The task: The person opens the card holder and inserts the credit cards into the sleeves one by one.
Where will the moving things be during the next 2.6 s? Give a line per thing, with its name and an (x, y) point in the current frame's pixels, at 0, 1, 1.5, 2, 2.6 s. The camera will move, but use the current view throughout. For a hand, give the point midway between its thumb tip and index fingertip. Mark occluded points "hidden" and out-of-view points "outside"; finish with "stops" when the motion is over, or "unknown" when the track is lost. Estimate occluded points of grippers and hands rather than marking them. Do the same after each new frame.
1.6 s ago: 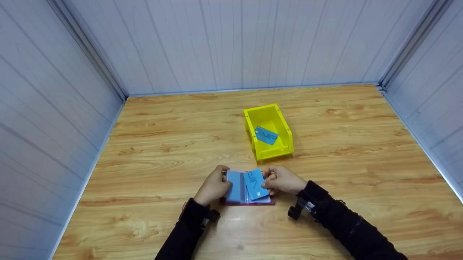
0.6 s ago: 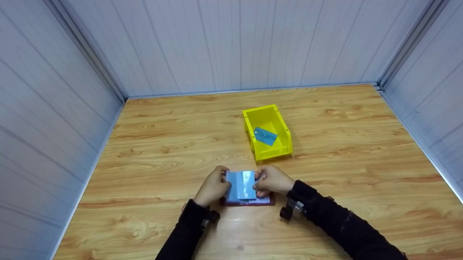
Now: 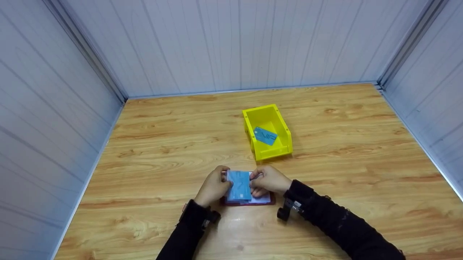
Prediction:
left hand: (228, 175) (229, 176) (228, 179) (240, 188) (240, 189)
right hand: (247, 182) (246, 182) (250, 180) (258, 167) (265, 134)

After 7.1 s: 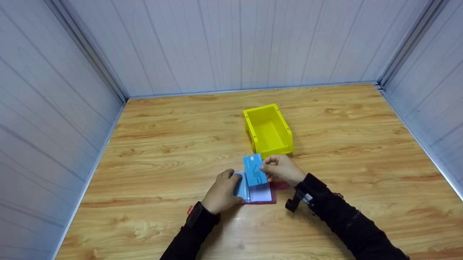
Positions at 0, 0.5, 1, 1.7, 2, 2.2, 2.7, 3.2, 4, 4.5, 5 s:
blue VIP credit card: (255, 170) (258, 176) (258, 178) (257, 179) (250, 176) (243, 178) (243, 181) (246, 185) (250, 187) (254, 186) (259, 186)
left hand: (241, 187) (241, 187) (243, 173) (247, 168) (240, 166) (233, 167) (233, 171) (234, 175) (240, 176) (244, 176) (250, 177)
right hand: (259, 166) (262, 173) (261, 175) (261, 176) (262, 175) stops

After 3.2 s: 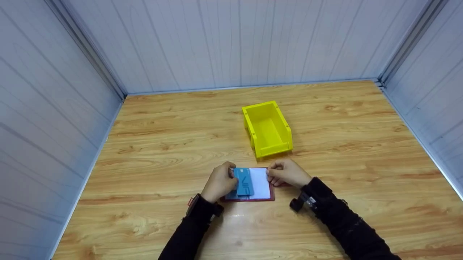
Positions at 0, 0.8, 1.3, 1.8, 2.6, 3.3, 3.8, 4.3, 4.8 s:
blue VIP credit card: (233, 194) (233, 194) (233, 194) (233, 194) (233, 194) (233, 194) (235, 182) (242, 180) hidden
blue VIP credit card: (244, 182) (248, 184) (253, 183) (257, 183) stops
left hand: (233, 172) (239, 173) (242, 173) (248, 174) (233, 170) (228, 174) (229, 169) (241, 170) (255, 179)

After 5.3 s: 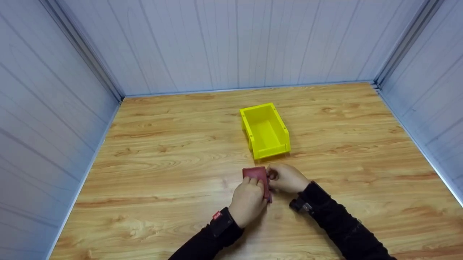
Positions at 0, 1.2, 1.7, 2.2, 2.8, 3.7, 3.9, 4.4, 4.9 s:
right hand: (265, 180) (277, 184) (283, 186) (276, 181) (262, 181) (259, 180) stops

